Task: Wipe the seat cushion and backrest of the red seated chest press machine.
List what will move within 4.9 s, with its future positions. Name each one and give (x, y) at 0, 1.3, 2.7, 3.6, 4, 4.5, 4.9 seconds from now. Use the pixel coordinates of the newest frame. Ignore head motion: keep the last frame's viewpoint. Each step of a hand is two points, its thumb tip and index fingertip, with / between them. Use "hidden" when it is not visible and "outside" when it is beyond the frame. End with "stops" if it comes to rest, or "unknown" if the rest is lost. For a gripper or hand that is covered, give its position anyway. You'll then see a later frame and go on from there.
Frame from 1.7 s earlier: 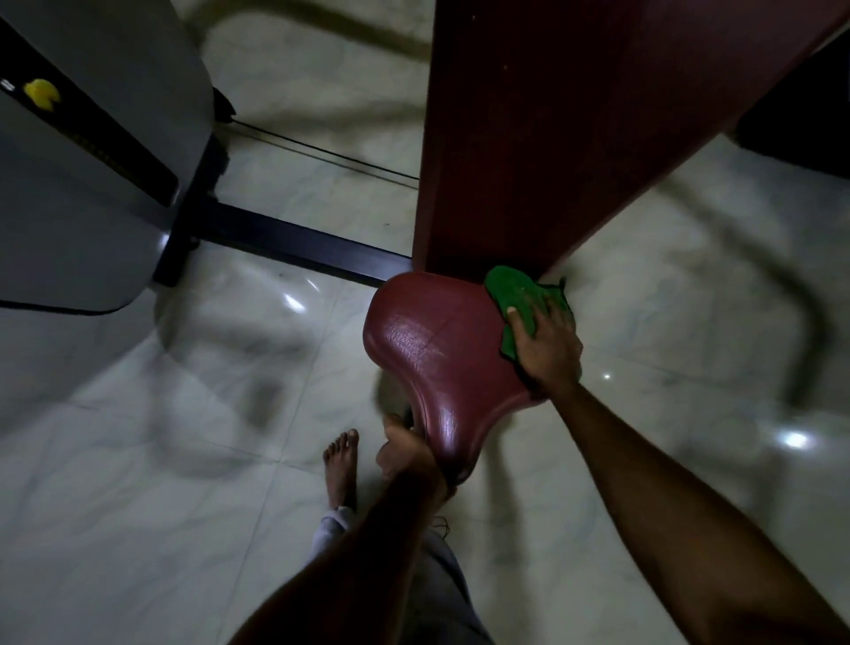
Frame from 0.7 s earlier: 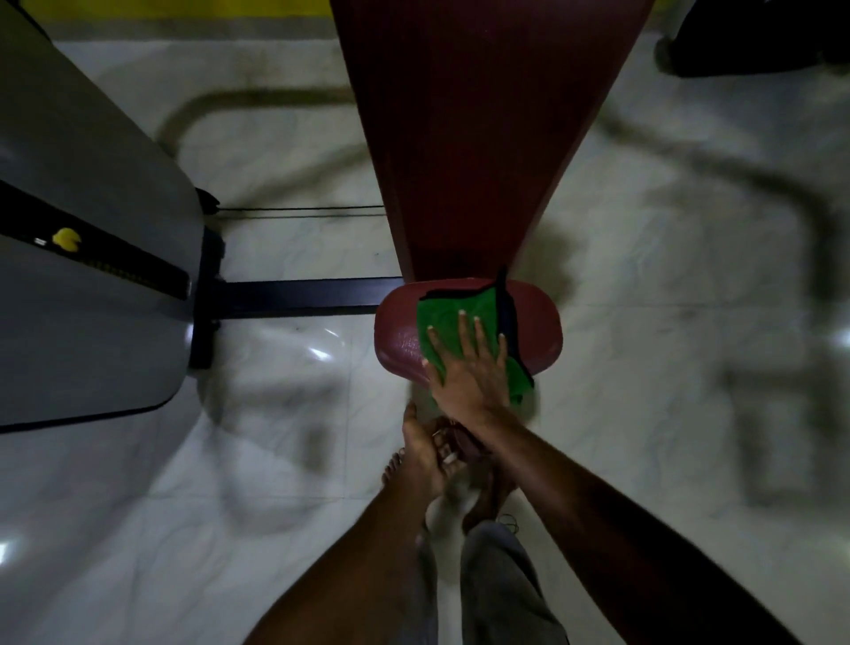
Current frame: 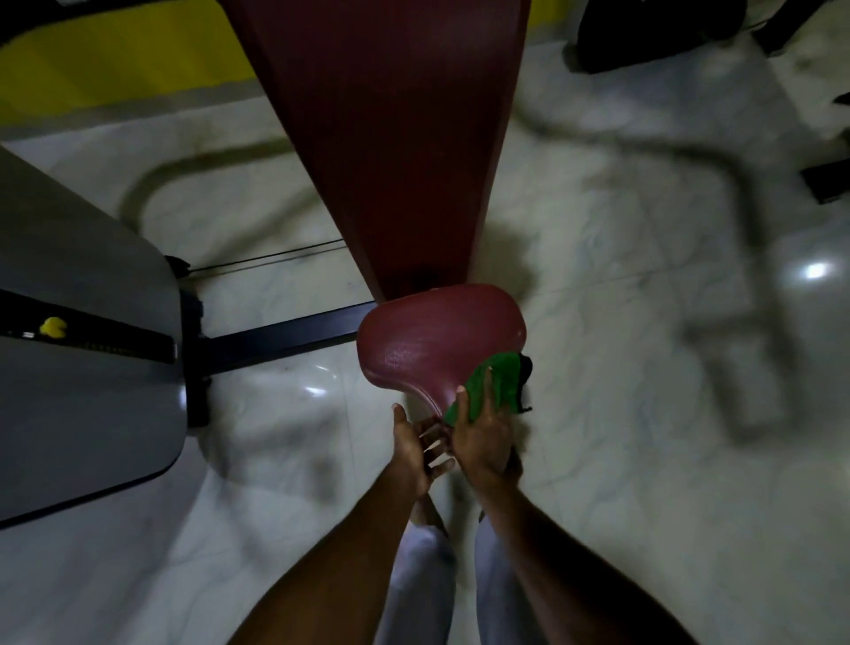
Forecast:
green cleaning cloth: (493, 384) (419, 391) (391, 268) (428, 253) (373, 177) (455, 143) (372, 211)
left hand: (398, 405)/(443, 420) (407, 390)/(383, 353) (322, 206)/(350, 202) (336, 228)/(362, 216) (338, 232)/(362, 223) (341, 237)/(362, 228) (346, 229)/(364, 228)
right hand: (460, 392)/(485, 378) (460, 364)/(465, 348) (411, 273)/(398, 270) (448, 252)/(426, 250) (379, 216)/(383, 181) (446, 176)/(476, 150) (402, 222)/(389, 203)

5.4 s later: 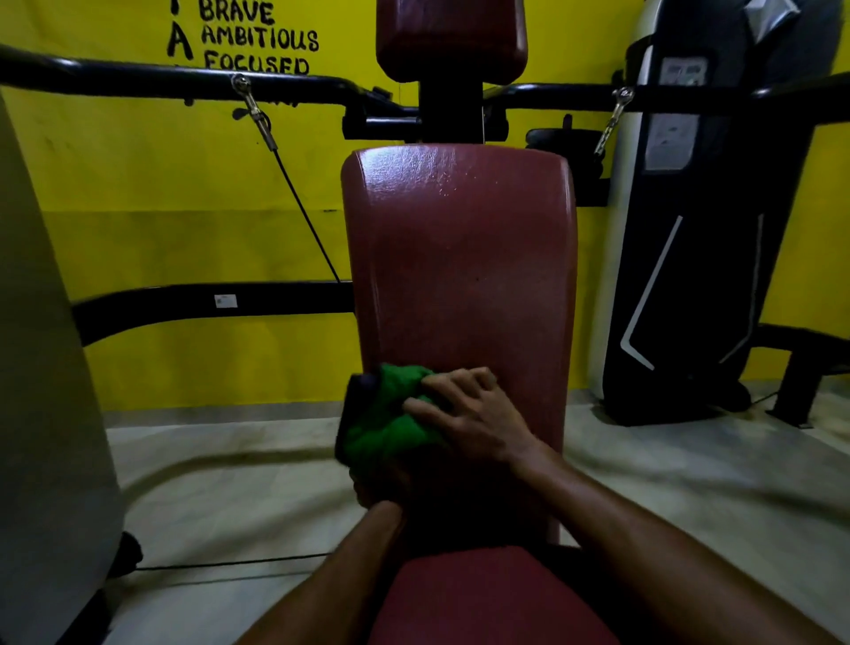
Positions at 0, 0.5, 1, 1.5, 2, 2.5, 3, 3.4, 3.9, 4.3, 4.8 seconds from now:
green cleaning cloth: (389, 419) (438, 407) (429, 384) (428, 288) (499, 236) (413, 239) (386, 280) (479, 227) (421, 230) (389, 206) (383, 157)
left hand: (360, 424)/(377, 454) (372, 440)/(373, 440) (354, 355)/(389, 369) (363, 339)/(370, 366) (346, 346)/(365, 370) (352, 346)/(366, 363) (357, 354)/(357, 366) (349, 346)/(372, 369) (338, 272)/(354, 297) (339, 276)/(356, 299) (340, 280)/(355, 302)
right hand: (424, 420)/(406, 392) (468, 441)/(465, 403) (472, 422)/(453, 373) (452, 340)/(446, 289) (482, 262)/(519, 242) (418, 277)/(422, 235) (403, 310)/(395, 270) (466, 272)/(485, 225) (447, 260)/(438, 215) (417, 234)/(406, 194) (401, 197)/(402, 144)

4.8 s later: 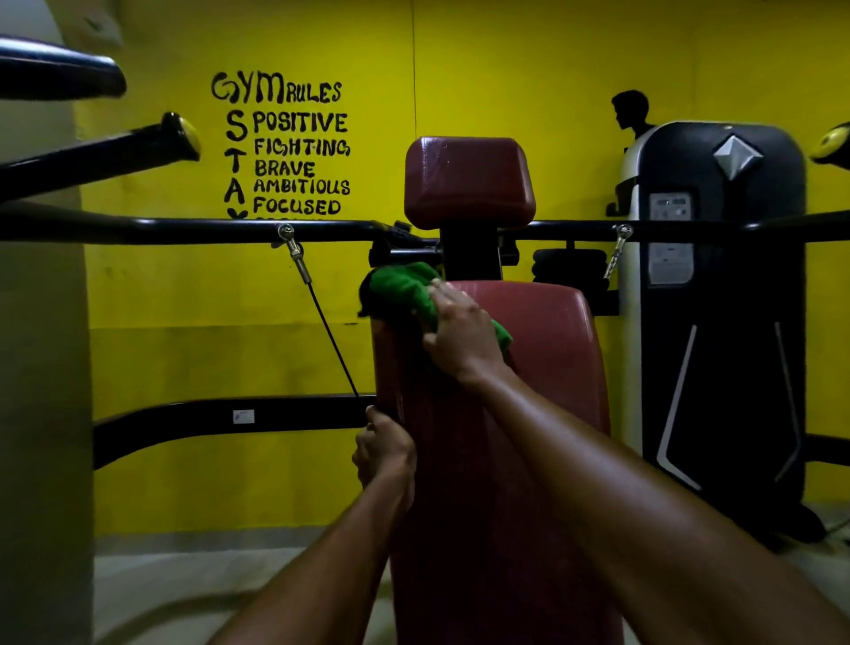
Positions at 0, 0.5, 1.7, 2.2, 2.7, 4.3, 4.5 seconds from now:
green cleaning cloth: (412, 297) (392, 307) (558, 284) (567, 289) (578, 332) hidden outside
left hand: (366, 411)/(379, 432) (365, 411)/(382, 431) (370, 409)/(392, 434) (366, 409)/(384, 433) (366, 408)/(373, 436) outside outside
right hand: (428, 332)/(429, 285) (399, 333)/(404, 292) (543, 289)/(579, 296) (554, 305)/(594, 252) (566, 346)/(596, 316) unknown

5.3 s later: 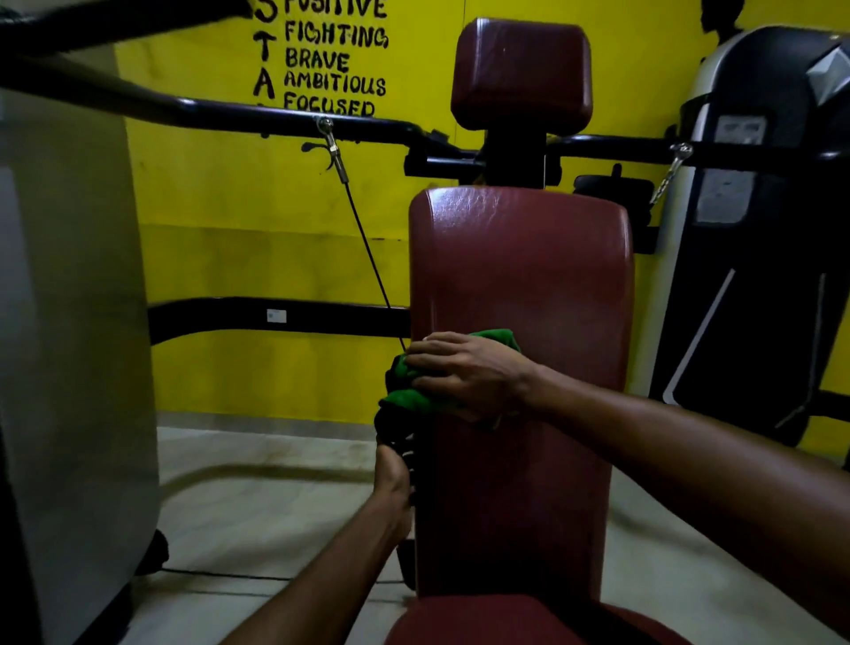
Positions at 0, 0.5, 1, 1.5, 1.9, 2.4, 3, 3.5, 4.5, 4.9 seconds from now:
green cleaning cloth: (432, 379) (416, 265) (483, 186) (585, 205) (459, 234) (556, 244) (543, 302) (569, 361) (553, 398) (521, 301)
left hand: (395, 433)/(428, 446) (395, 312)/(420, 328) (399, 311)/(400, 324) (400, 314)/(401, 325) (399, 316)/(401, 330) (400, 308)/(417, 332) (413, 336)/(444, 344) (411, 422)/(442, 432) (421, 393)/(451, 424) (518, 284)/(547, 300)
right hand: (429, 387)/(421, 369) (413, 273)/(415, 250) (463, 191)/(476, 177) (579, 189)/(591, 208) (440, 265)/(444, 228) (529, 252)/(553, 219) (530, 344)/(566, 292) (575, 398)/(596, 351) (522, 403)/(561, 402) (530, 291)/(504, 306)

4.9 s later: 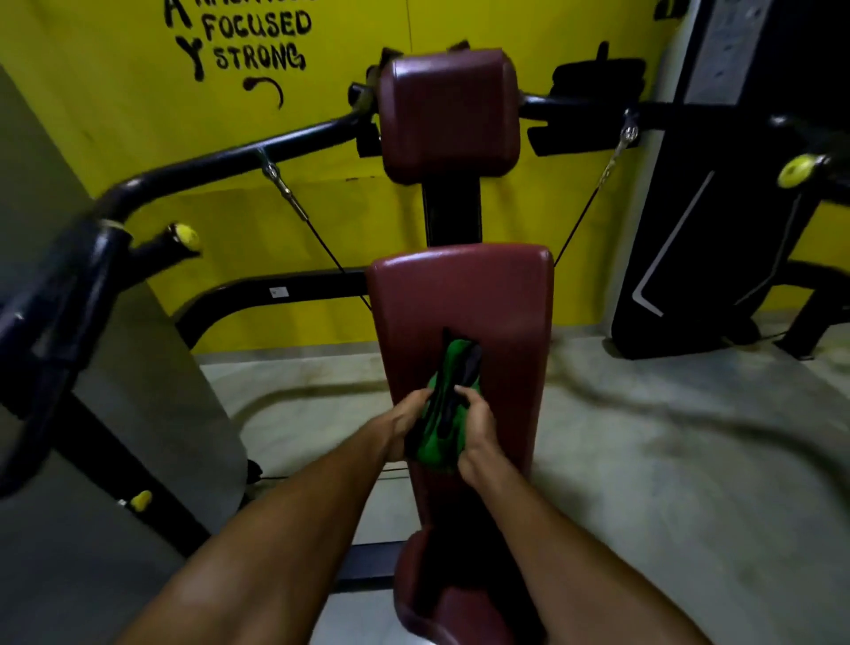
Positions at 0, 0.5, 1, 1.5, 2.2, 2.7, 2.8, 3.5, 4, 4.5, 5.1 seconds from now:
green cleaning cloth: (445, 404) (451, 223) (454, 132) (426, 126) (429, 145) (432, 142) (465, 145) (422, 70) (500, 118) (480, 160) (404, 126)
left hand: (441, 396)/(456, 418) (450, 205)/(431, 195) (447, 84)/(438, 98) (374, 98)/(399, 124) (381, 110)/(420, 121) (377, 112)/(418, 132) (377, 110)/(416, 132) (382, 102)/(417, 120) (375, 96)/(409, 124) (387, 147)/(406, 144) (371, 159)/(399, 152)
right hand: (453, 391)/(439, 393) (514, 210)/(539, 211) (450, 176)/(479, 124) (388, 177)/(428, 110) (421, 165)/(442, 122) (428, 160)/(447, 118) (458, 157)/(480, 116) (402, 78)/(428, 49) (481, 111)/(522, 117) (446, 181)/(522, 140) (401, 183)/(391, 103)

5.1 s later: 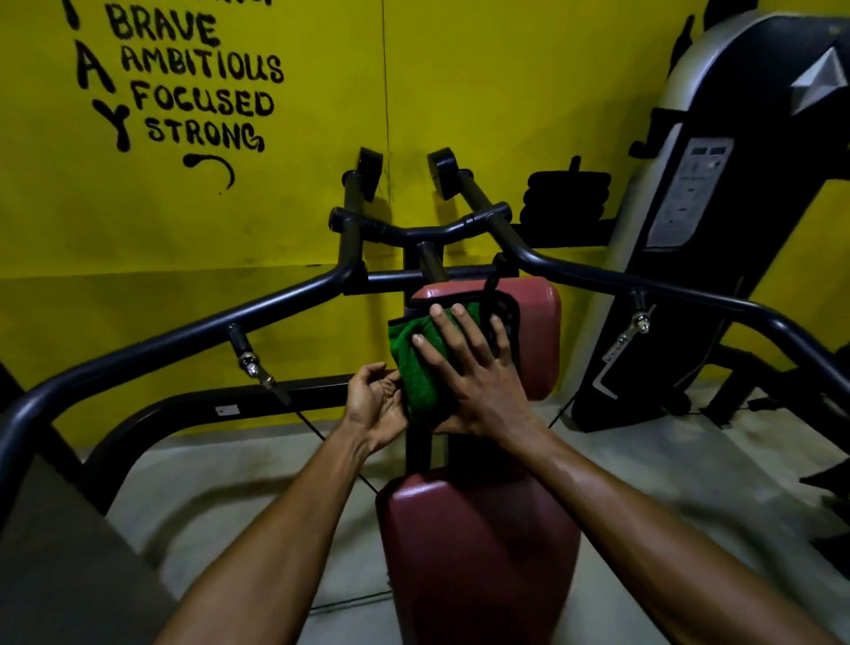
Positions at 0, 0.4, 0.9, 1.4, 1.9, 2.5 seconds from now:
green cleaning cloth: (436, 352) (421, 345) (418, 316) (441, 317) (494, 317) (520, 386)
left hand: (386, 367)/(422, 364) (380, 364)/(421, 363) (399, 369)/(421, 367) stops
right hand: (430, 415)/(424, 331) (411, 406)/(403, 322) (401, 346)/(404, 298) (447, 356)/(434, 290) (481, 338)/(496, 286) (531, 371)/(527, 402)

